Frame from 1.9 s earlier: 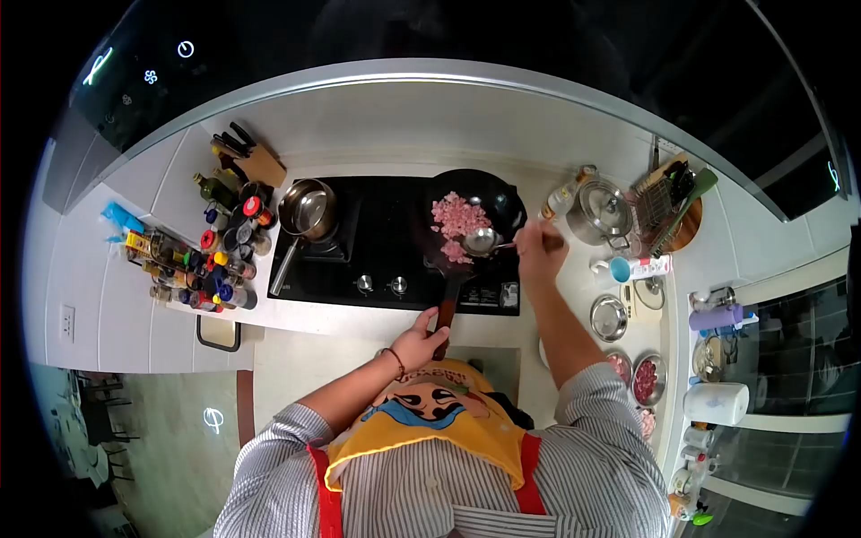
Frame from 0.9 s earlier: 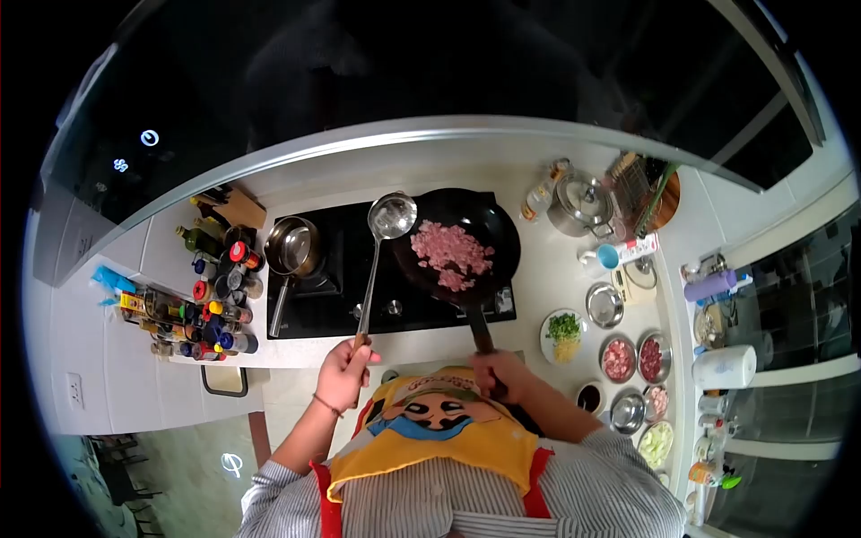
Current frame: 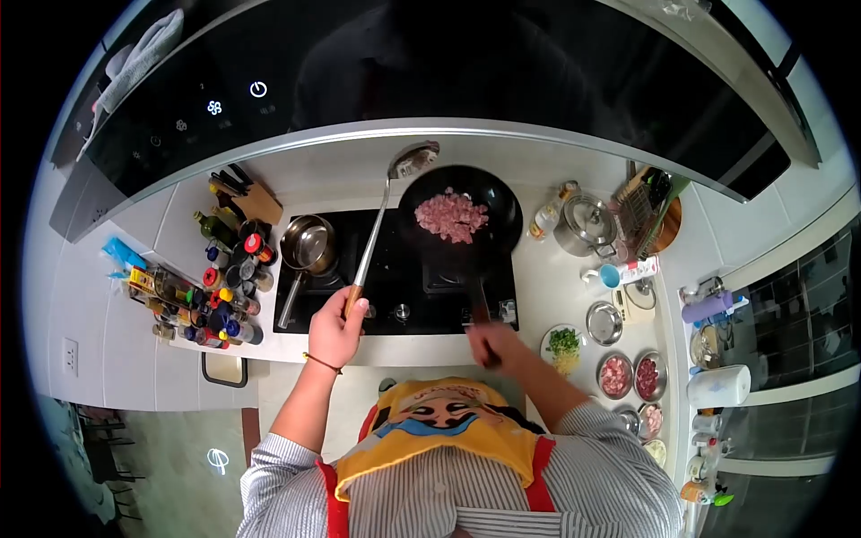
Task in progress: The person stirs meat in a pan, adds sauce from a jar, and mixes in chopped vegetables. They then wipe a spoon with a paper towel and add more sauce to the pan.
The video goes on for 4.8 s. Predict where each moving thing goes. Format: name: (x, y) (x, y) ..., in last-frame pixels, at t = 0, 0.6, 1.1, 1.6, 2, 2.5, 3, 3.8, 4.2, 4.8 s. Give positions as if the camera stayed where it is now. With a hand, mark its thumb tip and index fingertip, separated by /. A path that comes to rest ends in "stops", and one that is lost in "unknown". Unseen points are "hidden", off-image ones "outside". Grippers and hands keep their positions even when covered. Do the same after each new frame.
black wok with wooden handle: (459, 221) (465, 215) (471, 235) (472, 226) (455, 214) (483, 240) (465, 234) stops
steel ladle with wooden handle: (377, 229) (387, 233) (386, 232) (379, 231) (381, 230) (381, 230) (379, 227) (416, 258) (468, 234) (493, 246)
left hand: (364, 303)/(361, 297) (369, 307)/(363, 297) (370, 307)/(365, 298) (370, 308)/(368, 300) (369, 310)/(367, 299) (367, 308)/(365, 298) (366, 305)/(365, 294) (427, 313)/(435, 311) (434, 288)/(439, 285) (384, 262)/(383, 257)
right hand: (469, 336)/(482, 348) (475, 309)/(487, 324) (501, 329)/(513, 340) (489, 328)/(495, 337) (476, 295)/(488, 306) (504, 328)/(517, 338) (492, 328)/(500, 337) (458, 340)/(455, 342) (501, 299)/(505, 282) (531, 282)/(525, 261)

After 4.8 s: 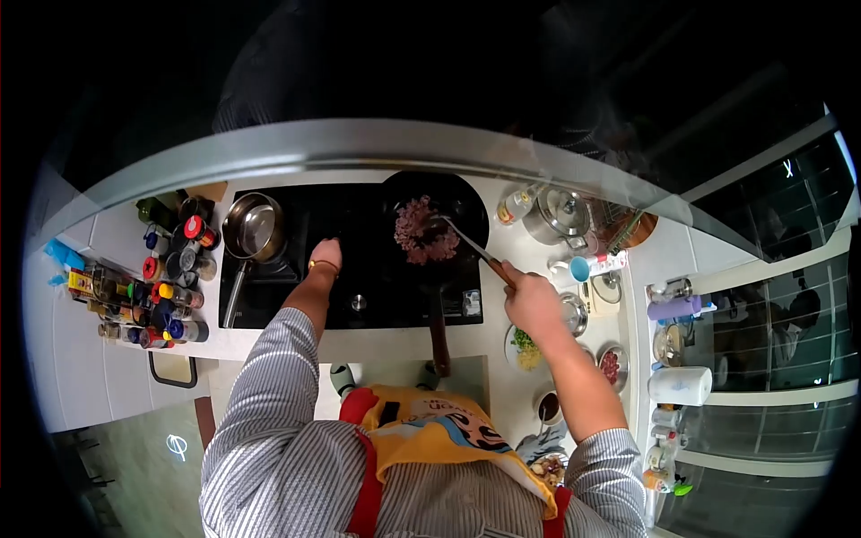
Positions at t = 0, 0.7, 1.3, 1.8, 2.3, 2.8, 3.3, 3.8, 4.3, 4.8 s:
black wok with wooden handle: (433, 225) (436, 236) (439, 245) (439, 245) (434, 245) (433, 242) (434, 238) (441, 245) (430, 240) (424, 230)
steel ladle with wooden handle: (474, 247) (464, 259) (474, 255) (489, 274) (468, 251) (460, 259) (452, 271) stops
left hand: (338, 247)/(337, 241) (438, 345)/(449, 357) (375, 322)/(366, 304) (449, 329)/(450, 346) (445, 345)/(444, 352) (430, 347)/(428, 353) (427, 346)/(427, 352) (429, 353)/(431, 362) (431, 358)/(430, 355) (375, 376)/(386, 372)
right hand: (515, 290)/(509, 266) (516, 298)/(505, 270) (529, 292)/(519, 272) (548, 314)/(537, 290) (513, 291)/(506, 267) (514, 303)/(503, 278) (493, 328)/(493, 301) (493, 433)/(518, 414) (523, 491)/(531, 481) (496, 484)/(498, 471)

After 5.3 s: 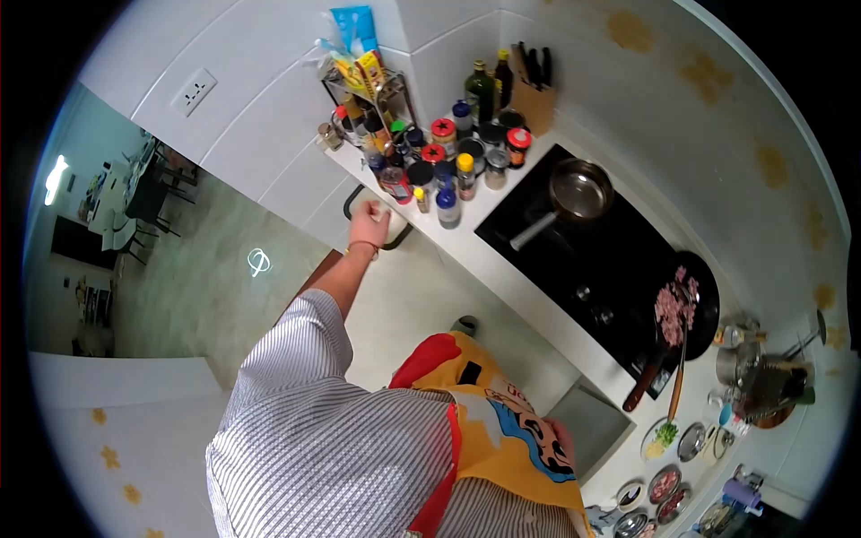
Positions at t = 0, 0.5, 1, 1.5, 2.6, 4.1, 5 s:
glass oil bottle with blue top: hidden (371, 163) (504, 244) (723, 353) (710, 391) (695, 406) (359, 154)
clear plastic bottle cap: hidden (368, 163) (464, 215) (583, 342) (722, 364) (713, 381) (346, 146)
left hand: (388, 213)/(377, 206) (377, 173)/(373, 152) (478, 247)/(478, 206) (595, 358)/(588, 330) (723, 376)/(725, 348) (711, 396)/(722, 368) (367, 145)/(336, 138)
right hand: (542, 428)/(539, 424) (525, 360)/(530, 357) (567, 332)/(597, 283) (727, 374)/(733, 352) (703, 409)/(708, 389) (665, 423)/(676, 401) (675, 392)/(687, 386)

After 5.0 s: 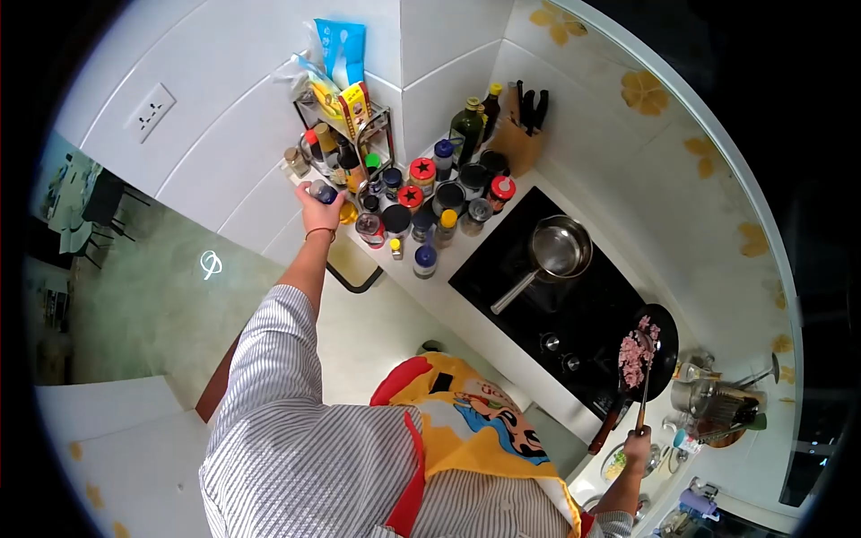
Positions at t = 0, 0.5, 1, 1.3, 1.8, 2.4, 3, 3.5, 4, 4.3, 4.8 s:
steel ladle with wooden handle: (646, 387) (680, 387) (690, 414) (700, 430) (706, 442) (700, 436) (697, 422) (694, 434) (699, 410) (697, 410) (699, 440)
clear plastic bottle cap: (321, 192) (338, 206) hidden hidden hidden hidden hidden hidden hidden hidden hidden
left hand: (345, 193)/(310, 182) (351, 208)/(340, 199) (520, 368)/(524, 356) (618, 434)/(614, 435) stops
right hand: (634, 433)/(645, 427) (673, 424)/(681, 418) (680, 440)/(685, 425) (684, 446)/(686, 431) (686, 459)/(691, 442) (687, 457)/(693, 439) (685, 442)/(690, 426) (686, 455)/(690, 438) (678, 430)/(683, 415) (676, 428)/(683, 413) (683, 458)/(686, 440)

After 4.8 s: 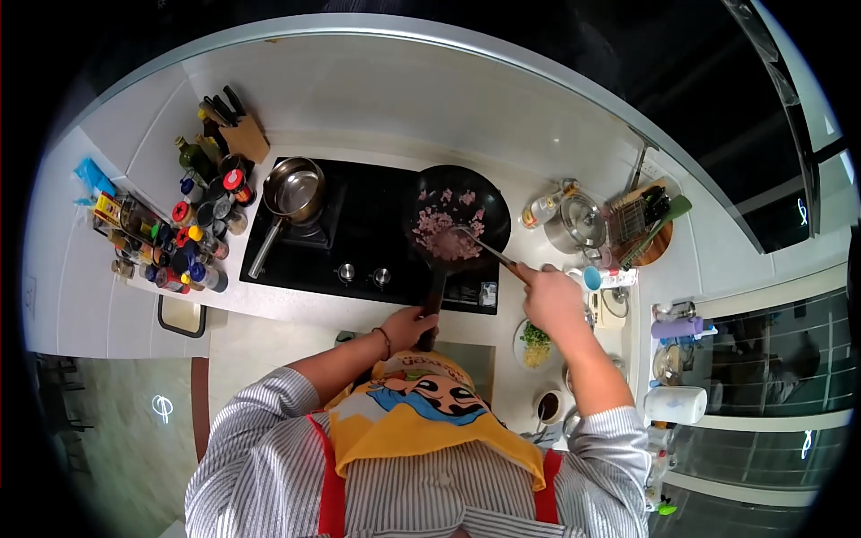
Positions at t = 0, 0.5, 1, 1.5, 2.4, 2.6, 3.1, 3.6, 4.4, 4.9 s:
black wok with wooden handle: (455, 219) (459, 224) (461, 225) (464, 228) (466, 225) stops
steel ladle with wooden handle: (490, 250) (494, 248) (495, 242) (506, 261) (492, 242) (495, 229) (515, 253) (506, 249) (483, 239) (514, 261)
right hand: (534, 291)/(520, 267) (533, 279)/(522, 258) (526, 275)/(519, 256) (547, 289)/(534, 270) (520, 276)/(517, 259) (517, 273)/(516, 255) (550, 292)/(537, 270) (540, 284)/(529, 264) (515, 279)/(509, 261) (555, 293)/(540, 275)

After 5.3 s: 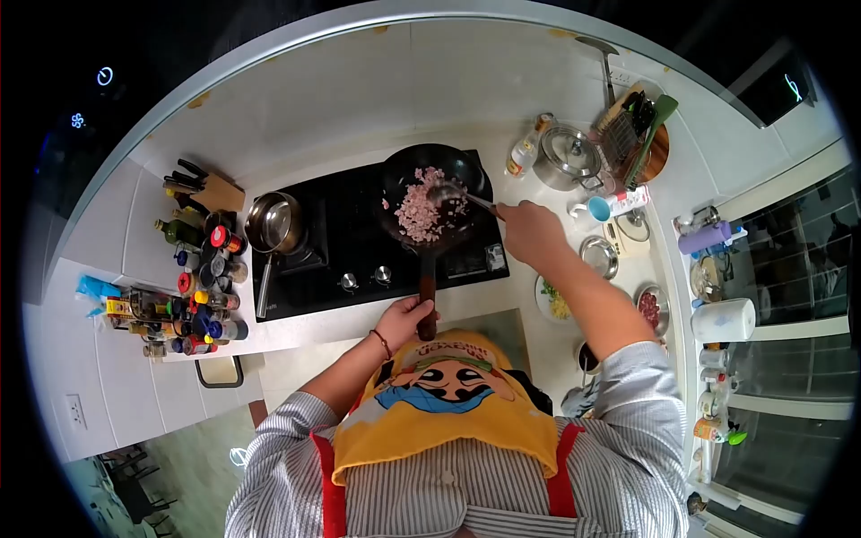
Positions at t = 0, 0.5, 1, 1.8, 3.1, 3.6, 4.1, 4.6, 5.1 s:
steel ladle with wooden handle: (475, 200) (464, 212) (468, 209) (464, 221) (457, 221) (459, 205) (485, 215) (509, 221) (510, 225)
left hand: (429, 301)/(435, 307) (428, 301)/(434, 307) (428, 301)/(434, 307) (428, 300)/(434, 310) (426, 304)/(431, 310) (426, 301)/(433, 310) (430, 301)/(436, 308) (439, 314)/(425, 301) (444, 324)/(422, 309)
right hand: (513, 230)/(502, 216) (510, 238)/(499, 220) (515, 235)/(502, 221) (510, 242)/(502, 225) (523, 245)/(498, 221) (513, 220)/(495, 206) (543, 256)/(537, 235) (562, 241)/(565, 237) (552, 252)/(555, 246)

